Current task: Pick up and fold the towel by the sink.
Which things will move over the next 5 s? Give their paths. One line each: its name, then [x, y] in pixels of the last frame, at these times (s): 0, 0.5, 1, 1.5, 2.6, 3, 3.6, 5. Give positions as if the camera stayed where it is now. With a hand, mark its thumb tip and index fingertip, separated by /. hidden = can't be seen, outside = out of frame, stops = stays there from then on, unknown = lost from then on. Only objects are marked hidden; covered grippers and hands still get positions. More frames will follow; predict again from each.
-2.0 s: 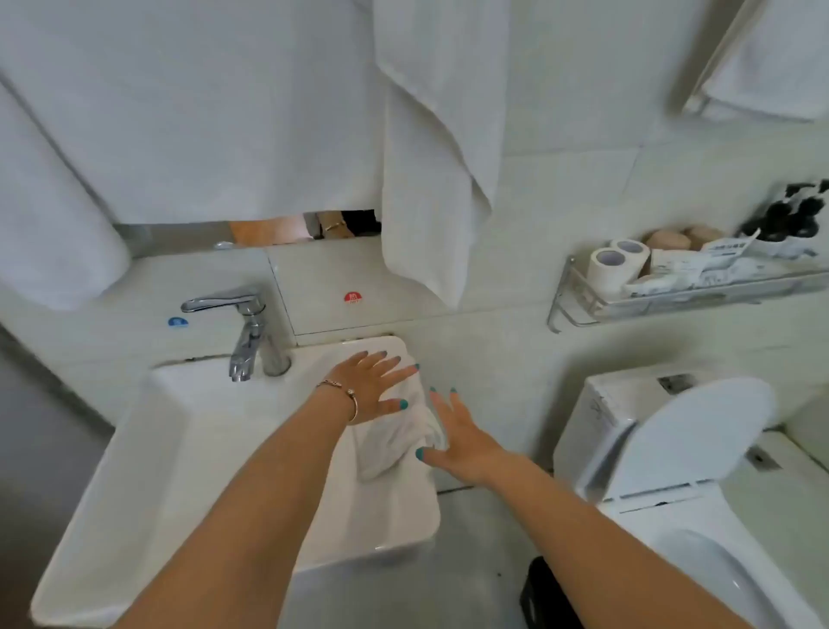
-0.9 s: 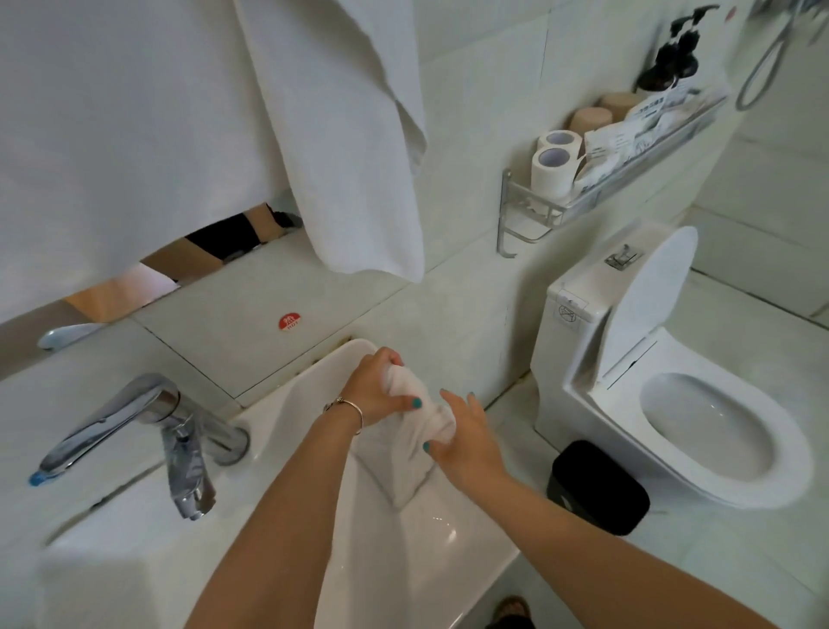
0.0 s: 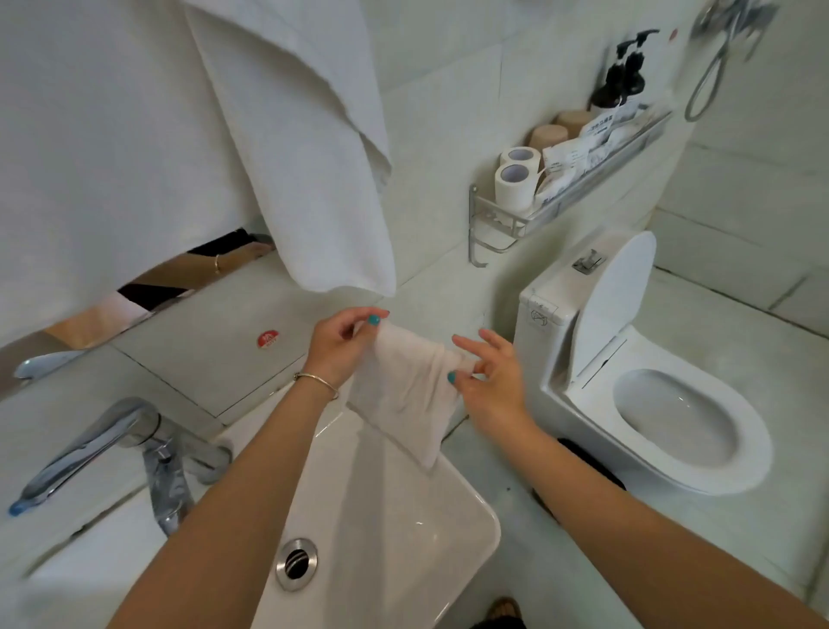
small white towel: [405, 389] [574, 325] [796, 369] outside outside [792, 539] [726, 587] [714, 623]
left hand: [376, 321]/[386, 313] [553, 308]/[561, 244] [716, 330]/[711, 308] [794, 408]/[755, 372] outside [765, 537]/[772, 484] [703, 573]/[721, 536] [686, 596]/[716, 566]
right hand: [455, 375]/[452, 337] [593, 336]/[608, 278] [825, 354]/outside outside outside [810, 555]/outside [732, 600]/[806, 574] outside/[759, 592]

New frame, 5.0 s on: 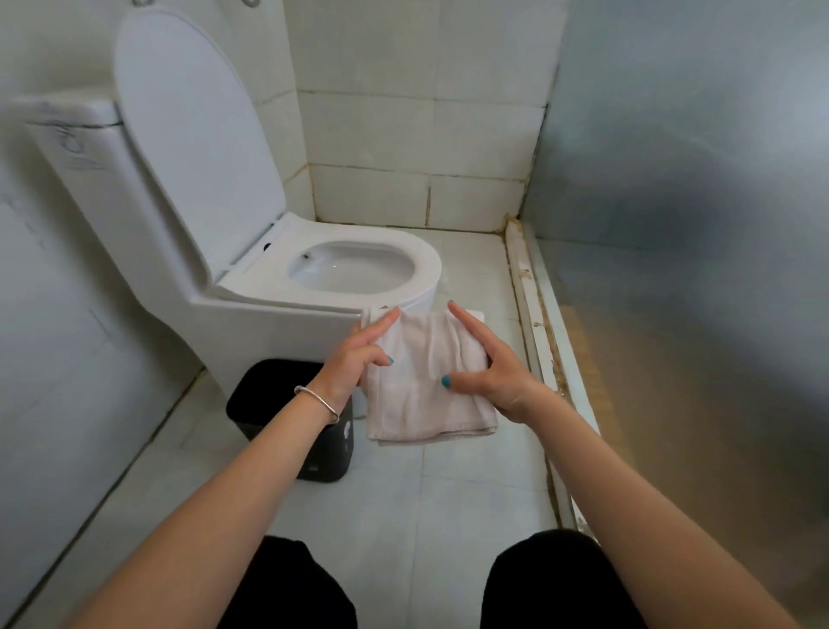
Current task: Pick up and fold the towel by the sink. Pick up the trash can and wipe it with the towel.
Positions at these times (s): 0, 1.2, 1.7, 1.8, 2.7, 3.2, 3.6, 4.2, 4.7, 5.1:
small white towel: [426, 374] [415, 424] [417, 372] [415, 366] [458, 365] [463, 355] [480, 362] [478, 369] [466, 410] [460, 442]
black trash can: [291, 415] [291, 415] [291, 415] [291, 415] [291, 415] [308, 419] [387, 456] [371, 469] [361, 475] [360, 474]
left hand: [387, 367]/[406, 318] [391, 437]/[367, 349] [379, 401]/[375, 323] [376, 394]/[375, 316] [352, 438]/[349, 379] [341, 424]/[338, 383] [394, 454]/[377, 408] [386, 470]/[363, 424] [399, 480]/[376, 413] [394, 481]/[364, 407]
right hand: [442, 380]/[447, 308] [425, 426]/[424, 341] [429, 374]/[424, 306] [428, 369]/[422, 302] [461, 361]/[464, 306] [461, 353]/[465, 297] [480, 359]/[482, 302] [478, 365]/[477, 310] [465, 401]/[462, 345] [470, 438]/[447, 391]

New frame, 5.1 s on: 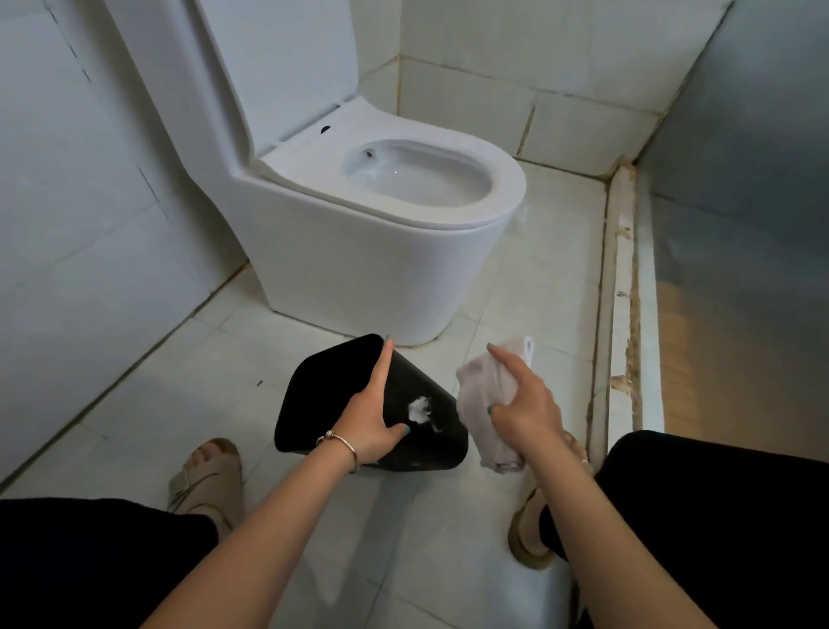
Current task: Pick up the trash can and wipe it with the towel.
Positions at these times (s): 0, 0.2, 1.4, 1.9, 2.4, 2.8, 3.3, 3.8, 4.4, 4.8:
small white towel: [492, 405] [462, 414] [446, 424] [452, 435] [436, 437] [433, 439] [429, 440] [433, 441] [441, 448] [418, 436]
left hand: [404, 425]/[386, 334] [396, 419]/[372, 332] [388, 423]/[373, 337] [381, 426]/[367, 340] [376, 432]/[356, 348] [383, 430]/[363, 348] [384, 425]/[368, 342] [380, 425]/[366, 341] [383, 431]/[367, 345] [379, 435]/[366, 346]
right hand: [506, 403]/[492, 341] [457, 416]/[478, 356] [437, 395]/[455, 369] [442, 405]/[459, 380] [425, 408]/[441, 379] [422, 411]/[437, 381] [413, 411]/[426, 379] [419, 413]/[434, 382] [426, 419]/[441, 390] [400, 420]/[412, 383]

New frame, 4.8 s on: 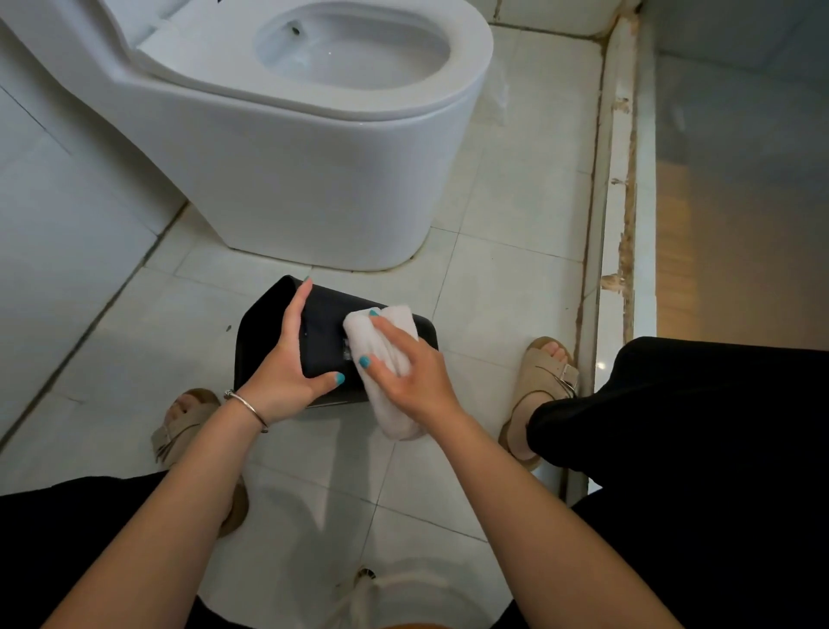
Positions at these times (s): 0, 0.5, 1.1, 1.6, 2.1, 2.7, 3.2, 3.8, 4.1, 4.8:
small white towel: [386, 370] [378, 368] [422, 374] [366, 354] [414, 356] [426, 358] [413, 350] [391, 336] [440, 357] [438, 348]
black trash can: [328, 344] [325, 345] [325, 349] [322, 339] [329, 334] [331, 332] [324, 333] [327, 330] [340, 329] [338, 331]
left hand: [341, 374]/[311, 279] [336, 377]/[307, 280] [339, 369]/[272, 290] [336, 376]/[297, 285] [347, 372]/[308, 279] [345, 372]/[313, 278] [342, 378]/[312, 283] [344, 378]/[321, 284] [361, 378]/[342, 283] [360, 382]/[342, 285]
right hand: [364, 356]/[374, 314] [357, 357]/[366, 315] [406, 345]/[423, 318] [345, 333]/[357, 293] [395, 327]/[413, 296] [409, 328]/[426, 300] [399, 323]/[414, 294] [376, 309]/[392, 276] [431, 327]/[450, 304] [430, 318]/[447, 295]

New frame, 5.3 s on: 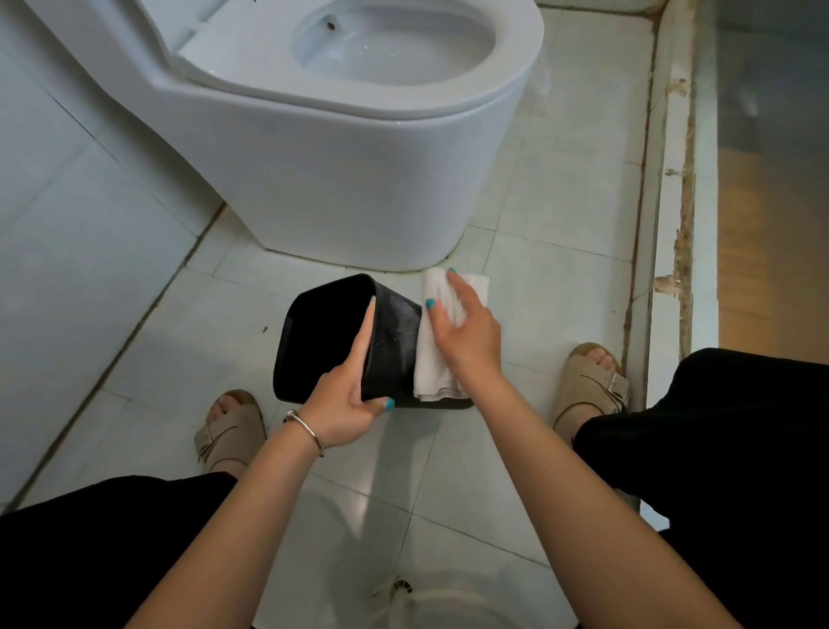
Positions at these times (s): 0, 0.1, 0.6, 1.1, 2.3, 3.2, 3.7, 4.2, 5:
small white towel: [446, 333] [446, 334] [448, 335] [442, 316] [387, 331] [431, 335] [432, 333] [441, 334] [433, 324]
left hand: [393, 395]/[371, 299] [393, 394]/[371, 298] [400, 394]/[383, 294] [398, 387]/[386, 289] [379, 395]/[345, 298] [368, 389]/[346, 296] [375, 384]/[353, 290] [338, 397]/[311, 313] [349, 394]/[323, 308]
right hand: [432, 298]/[451, 268] [438, 305]/[466, 276] [440, 317]/[467, 287] [426, 304]/[448, 269] [368, 331]/[378, 284] [415, 330]/[427, 295] [415, 321]/[430, 286] [425, 328]/[433, 296] [419, 304]/[428, 276]

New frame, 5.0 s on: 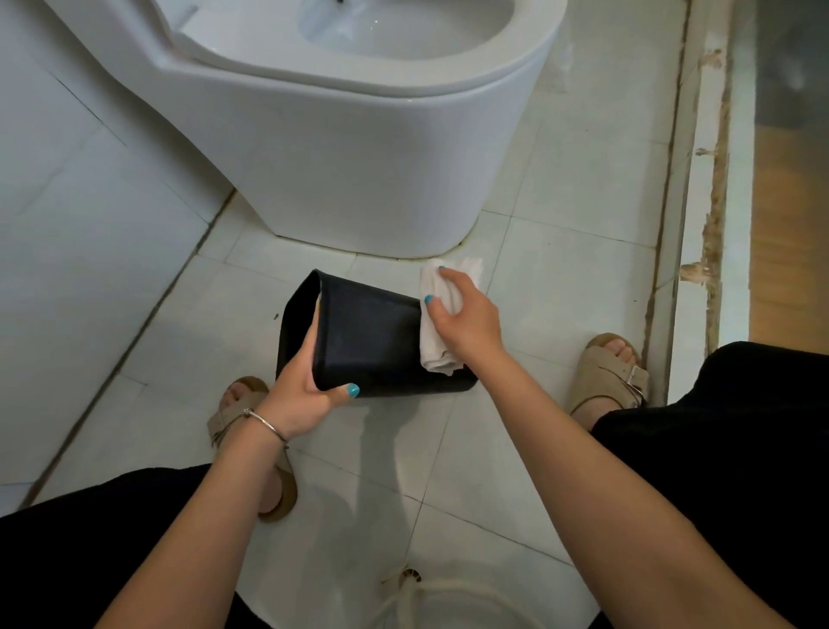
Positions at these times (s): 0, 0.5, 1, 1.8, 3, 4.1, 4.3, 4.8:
small white towel: [446, 313] [409, 307] [408, 297] [403, 308] [386, 313] [478, 317] [496, 320] [513, 323]
black trash can: [368, 336] [365, 346] [369, 345] [365, 341] [419, 345] [398, 346] [403, 348] [410, 350]
left hand: [358, 384]/[332, 295] [369, 399]/[341, 304] [380, 399]/[358, 303] [373, 395]/[348, 297] [400, 395]/[381, 319] [385, 392]/[365, 332] stops
right hand: [431, 292]/[441, 263] [393, 290]/[395, 261] [395, 283]/[395, 251] [387, 300]/[391, 260] [370, 317]/[371, 272] [462, 312]/[466, 280] [482, 315]/[486, 283] [500, 317]/[507, 286]

